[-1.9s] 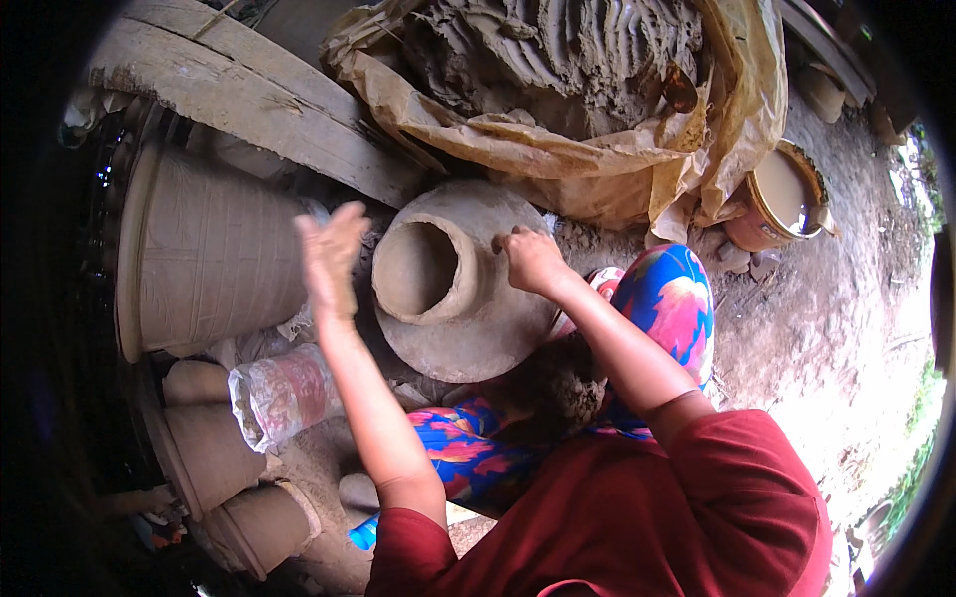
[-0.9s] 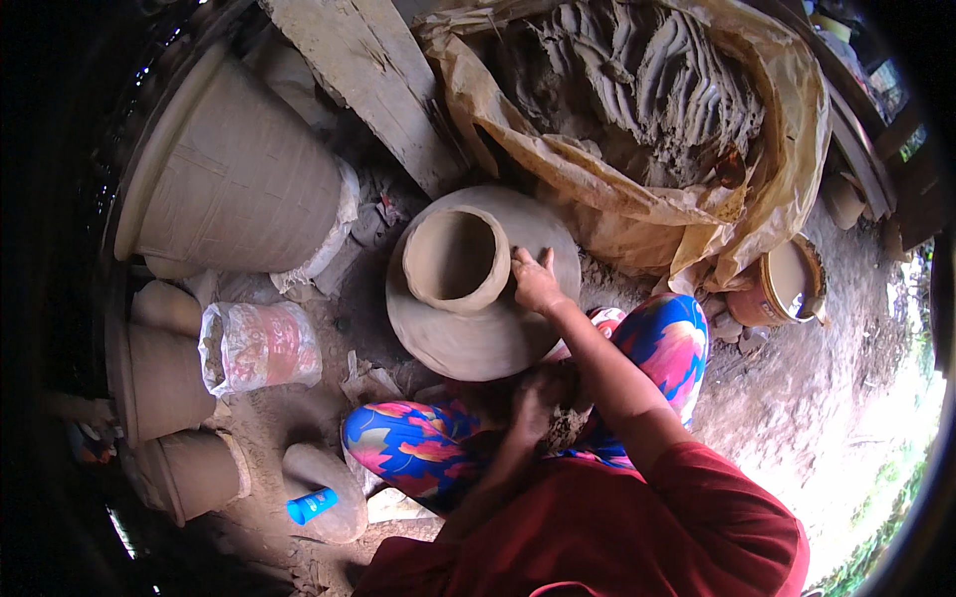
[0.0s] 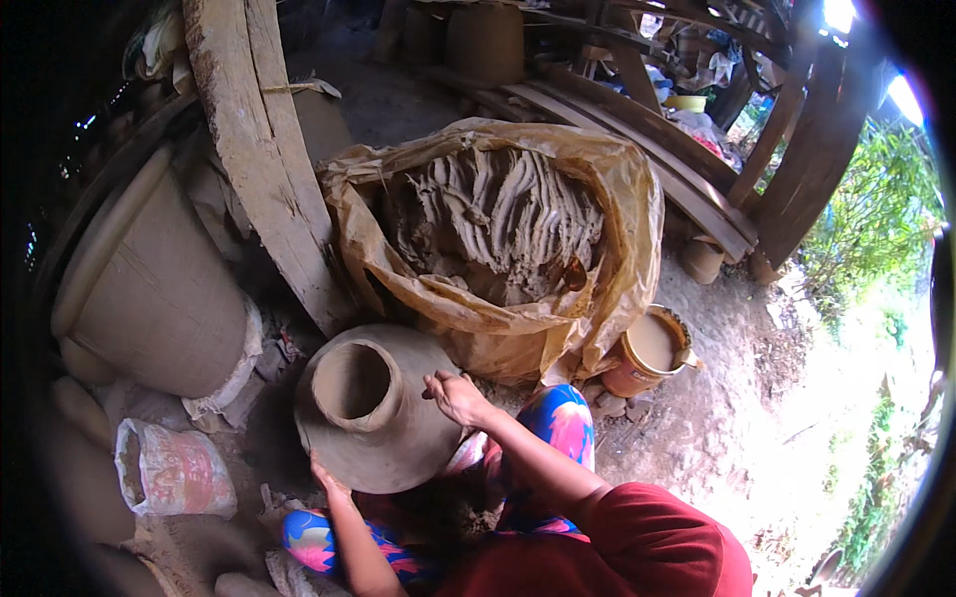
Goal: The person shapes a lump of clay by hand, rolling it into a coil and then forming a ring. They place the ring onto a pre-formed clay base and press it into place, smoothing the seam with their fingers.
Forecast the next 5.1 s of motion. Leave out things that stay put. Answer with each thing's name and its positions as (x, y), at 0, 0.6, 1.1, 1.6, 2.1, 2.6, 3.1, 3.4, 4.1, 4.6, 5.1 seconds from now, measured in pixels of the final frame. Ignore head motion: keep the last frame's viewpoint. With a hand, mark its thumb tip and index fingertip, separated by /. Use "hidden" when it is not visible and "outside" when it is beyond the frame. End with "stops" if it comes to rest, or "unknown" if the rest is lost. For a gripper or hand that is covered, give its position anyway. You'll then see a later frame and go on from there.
small brown scraper: (574, 275) (574, 275) (574, 275) (574, 275) (574, 275) (593, 259) (434, 404) (423, 420) (407, 417) stops
left hand: (308, 449)/(321, 439) (318, 449)/(326, 441) (320, 453)/(331, 442) (308, 450)/(299, 449) (313, 452)/(297, 453) (314, 454)/(312, 455) (273, 410)/(268, 408) (372, 347)/(366, 377) (377, 353)/(386, 391) (376, 353)/(383, 383) (375, 351)/(389, 393)
right hand: (428, 382)/(431, 393) (550, 267)/(557, 259) (551, 169)/(566, 165) (630, 253)/(658, 226) (617, 334)/(628, 316) (586, 262)/(587, 256) (432, 397)/(437, 388) (418, 424)/(418, 417) (400, 418)/(398, 411) stops

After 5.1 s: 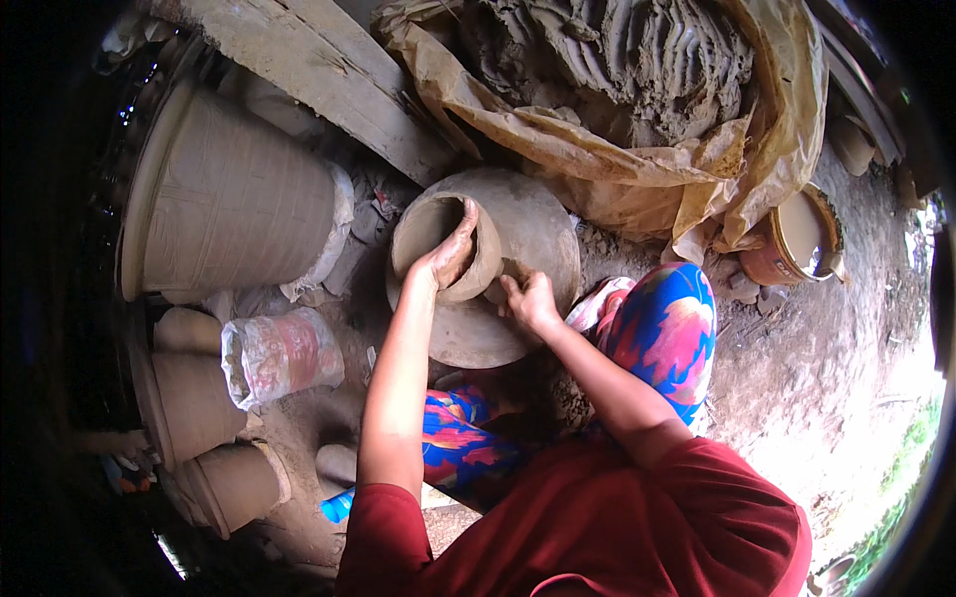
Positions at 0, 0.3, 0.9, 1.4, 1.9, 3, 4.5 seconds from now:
small brown scraper: (511, 276) (510, 275) (512, 274) (512, 274) (511, 272) (516, 256) (523, 254)
left hand: (468, 205)/(492, 249) (475, 211)/(489, 227) (466, 207)/(484, 228) (464, 206)/(483, 230) (464, 204)/(483, 235) (460, 208)/(477, 240) (461, 208)/(474, 233)

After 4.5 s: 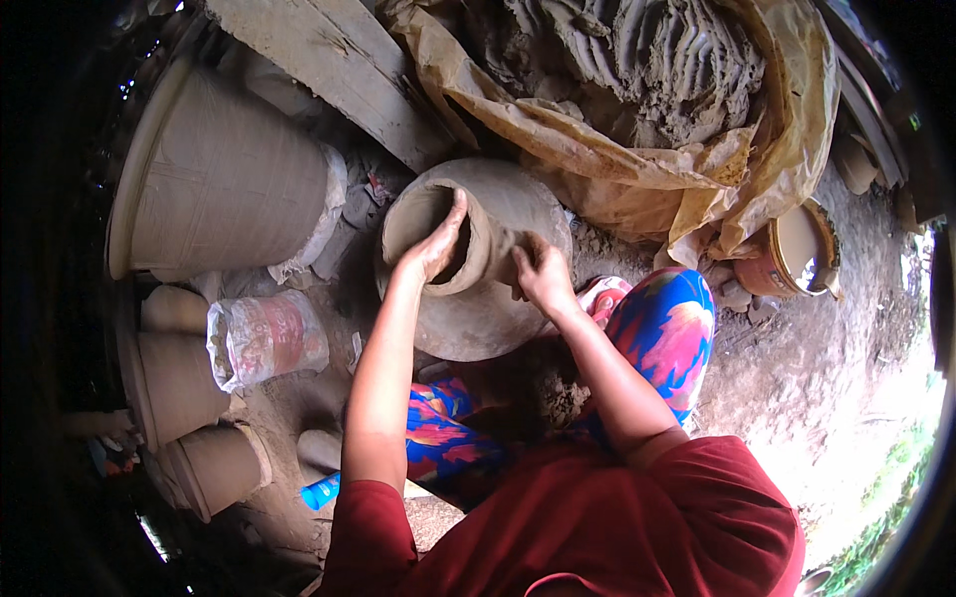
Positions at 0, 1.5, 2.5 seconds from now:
small brown scraper: (515, 248) (515, 260) (504, 266)

